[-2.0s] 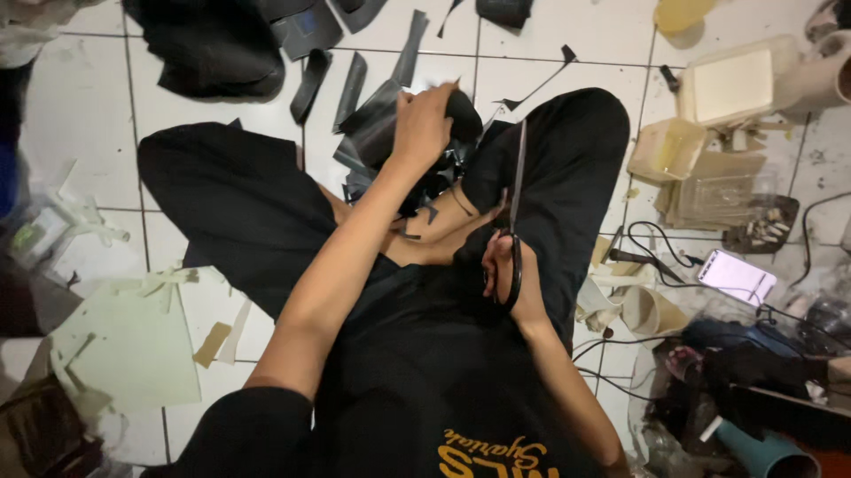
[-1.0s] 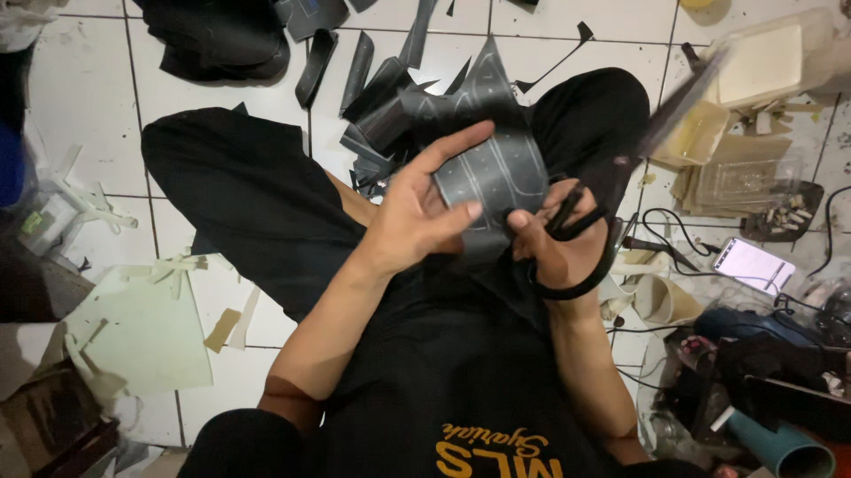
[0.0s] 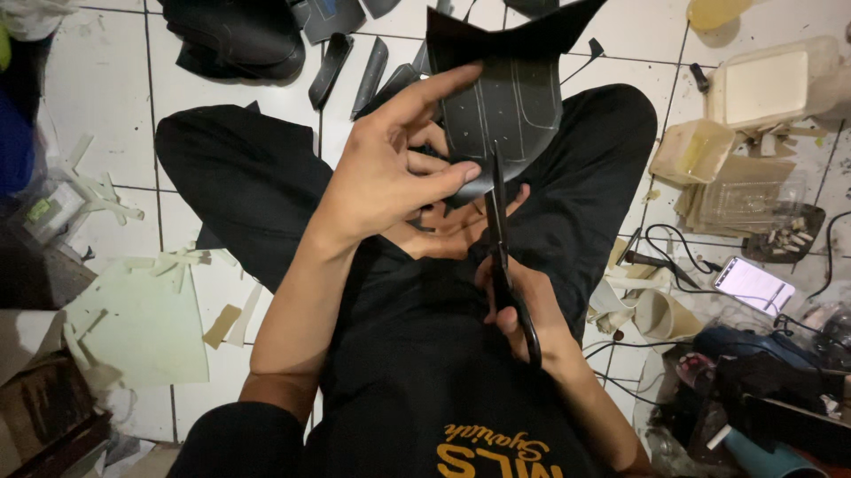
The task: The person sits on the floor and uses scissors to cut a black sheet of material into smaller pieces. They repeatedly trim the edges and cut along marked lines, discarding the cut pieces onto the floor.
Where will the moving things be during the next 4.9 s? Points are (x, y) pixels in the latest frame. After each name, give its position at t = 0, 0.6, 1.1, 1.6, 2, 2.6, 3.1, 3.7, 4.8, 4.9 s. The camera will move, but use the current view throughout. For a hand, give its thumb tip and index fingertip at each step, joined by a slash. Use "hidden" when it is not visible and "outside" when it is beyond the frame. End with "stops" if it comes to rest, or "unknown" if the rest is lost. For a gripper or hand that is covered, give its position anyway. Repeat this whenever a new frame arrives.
large black scissors: (500, 246) (505, 247) (507, 245) (509, 251) (510, 254) (508, 255) (513, 252) (519, 249) (524, 244) (526, 242)
black sheet with marked lines: (503, 100) (507, 110) (508, 114) (513, 112) (511, 116) (517, 130) (524, 142) (541, 162) (540, 184) (541, 185)
left hand: (476, 165)/(473, 68) (481, 169)/(478, 81) (483, 171)/(476, 78) (486, 179)/(479, 75) (488, 183)/(479, 73) (485, 164)/(474, 61) (491, 191)/(486, 85) (497, 195)/(495, 93) (507, 223)/(511, 126) (507, 222)/(513, 127)
right hand: (511, 315)/(479, 293) (518, 320)/(496, 305) (512, 318)/(503, 314) (514, 322)/(499, 309) (515, 325)/(504, 314) (510, 327)/(500, 315) (514, 326)/(503, 316) (517, 328)/(497, 307) (516, 311)/(504, 306) (516, 309)/(505, 306)

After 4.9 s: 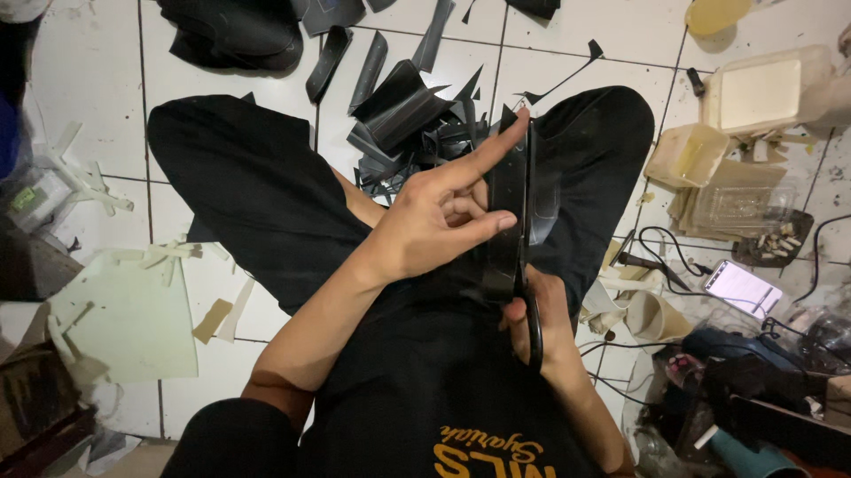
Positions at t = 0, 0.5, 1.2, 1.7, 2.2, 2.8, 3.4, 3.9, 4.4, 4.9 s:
large black scissors: (527, 243) (548, 237) (630, 171) (517, 208) (496, 212) (498, 212) (498, 221) (500, 225) (498, 237) (498, 235)
black sheet with marked lines: (545, 186) (509, 164) (459, 135) hidden hidden hidden hidden hidden hidden hidden
black cut strip: hidden (492, 178) (502, 172) (382, 87) (394, 99) (399, 97) (412, 77) (441, 83) (462, 90) (465, 98)
left hand: (510, 222)/(519, 127) (485, 181)/(501, 158) (482, 233)/(497, 204) (445, 118)/(430, 82) (479, 143)/(464, 108) (480, 144)/(465, 109) (475, 138)/(464, 93) (482, 157)/(478, 94) (482, 159)/(486, 88) (483, 168)/(486, 90)
right hand: (516, 310)/(504, 306) (529, 296)/(499, 276) (530, 181)/(554, 173) (490, 259)/(482, 247) (493, 277)/(467, 244) (498, 281)/(475, 211) (499, 286)/(489, 280) (503, 285)/(487, 284) (497, 300)/(486, 298) (494, 297)/(486, 296)

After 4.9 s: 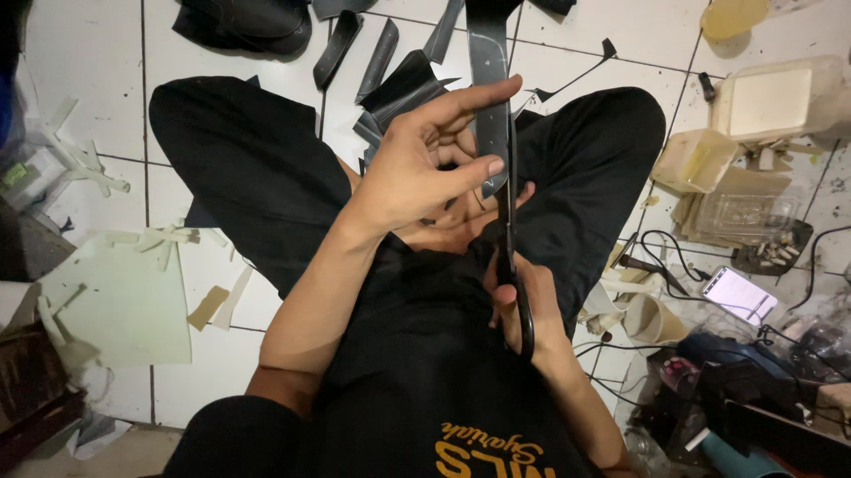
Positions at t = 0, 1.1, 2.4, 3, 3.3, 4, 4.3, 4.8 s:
large black scissors: (511, 232) (511, 238) (524, 229) (514, 261) (507, 265) (582, 166) (565, 165) (594, 143)
black cut strip: (489, 90) (496, 128) (513, 170) (464, 194) (445, 200) (420, 176) (382, 39) (387, 50)
small black offcut: hidden hidden hidden hidden hidden (508, 194) (496, 193) (507, 176)
left hand: (503, 163)/(512, 83) (502, 146)/(496, 54) (517, 167)/(532, 86) (481, 192)/(532, 128) (463, 201)/(520, 142) (430, 166)/(448, 111) (386, 34)/(381, 31) (451, 86)/(465, 69)
right hand: (506, 295)/(494, 293) (506, 302)/(493, 295) (527, 300)/(497, 295) (527, 324)/(511, 323) (520, 327)/(517, 331) (514, 197)/(540, 197) (503, 197)/(530, 202) (518, 174)/(546, 174)

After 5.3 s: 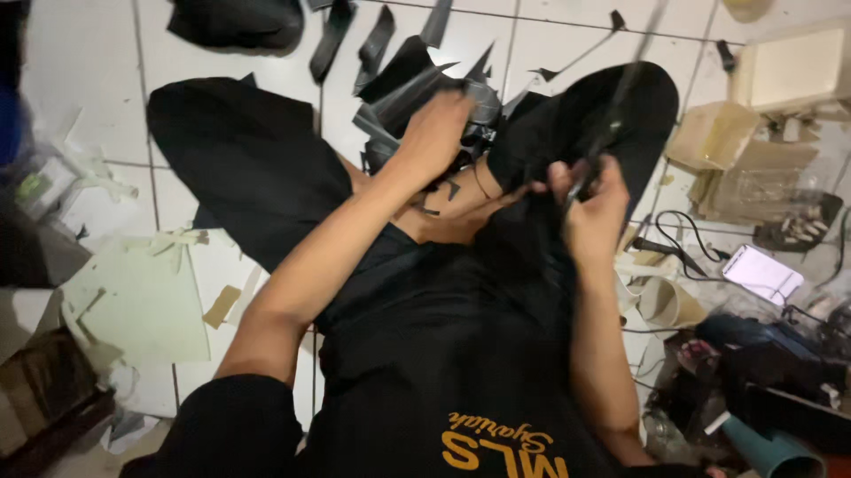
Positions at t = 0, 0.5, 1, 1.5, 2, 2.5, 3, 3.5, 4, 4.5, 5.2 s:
large black scissors: (609, 133) (606, 148) (564, 141) (656, 133) (529, 237) (520, 236) (524, 241) (520, 238) (528, 243) stops
black sheet with marked lines: (479, 106) (485, 120) (495, 185) (529, 132) (480, 66) (510, 84) (512, 82) (499, 79) (518, 94) (513, 100) (521, 124)
left hand: (460, 131)/(468, 112) (463, 94)/(465, 98) (532, 157)/(522, 143) (495, 201)/(513, 159) (472, 122)/(463, 19) (494, 150)/(492, 49) (501, 159)/(496, 53) (489, 127)/(477, 31) (505, 161)/(492, 45) (503, 166)/(490, 37) (507, 180)/(504, 67)
right hand: (557, 163)/(574, 170) (563, 179)/(574, 194) (507, 204)/(548, 179) (527, 176)/(571, 166) (523, 288)/(493, 241) (528, 311)/(497, 279) (528, 313)/(510, 293) (521, 314)/(512, 303) (526, 316)/(514, 304) (521, 317)/(517, 310) (524, 312)/(513, 300)

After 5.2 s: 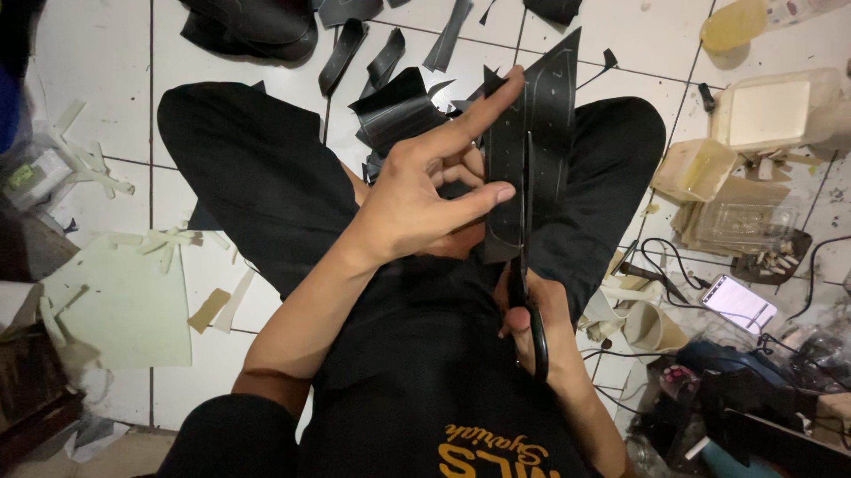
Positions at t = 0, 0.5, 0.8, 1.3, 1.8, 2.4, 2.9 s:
large black scissors: (525, 252) (526, 252) (529, 249) (531, 244) (547, 239) (666, 183) (508, 229)
black sheet with marked lines: (529, 139) (533, 155) (541, 172) (541, 175) hidden hidden hidden
black cut strip: hidden hidden hidden hidden (469, 228) (496, 167) (400, 97)
left hand: (510, 193)/(514, 88) (512, 202)/(516, 94) (517, 218)/(523, 117) (514, 229)/(525, 128) (506, 207)/(522, 170) (499, 263)/(506, 241) (477, 133)/(462, 90)
right hand: (520, 319)/(507, 311) (520, 317)/(506, 310) (524, 311)/(507, 301) (522, 312)/(503, 298) (533, 296)/(507, 293) (539, 200)/(575, 188) (502, 286)/(475, 245)

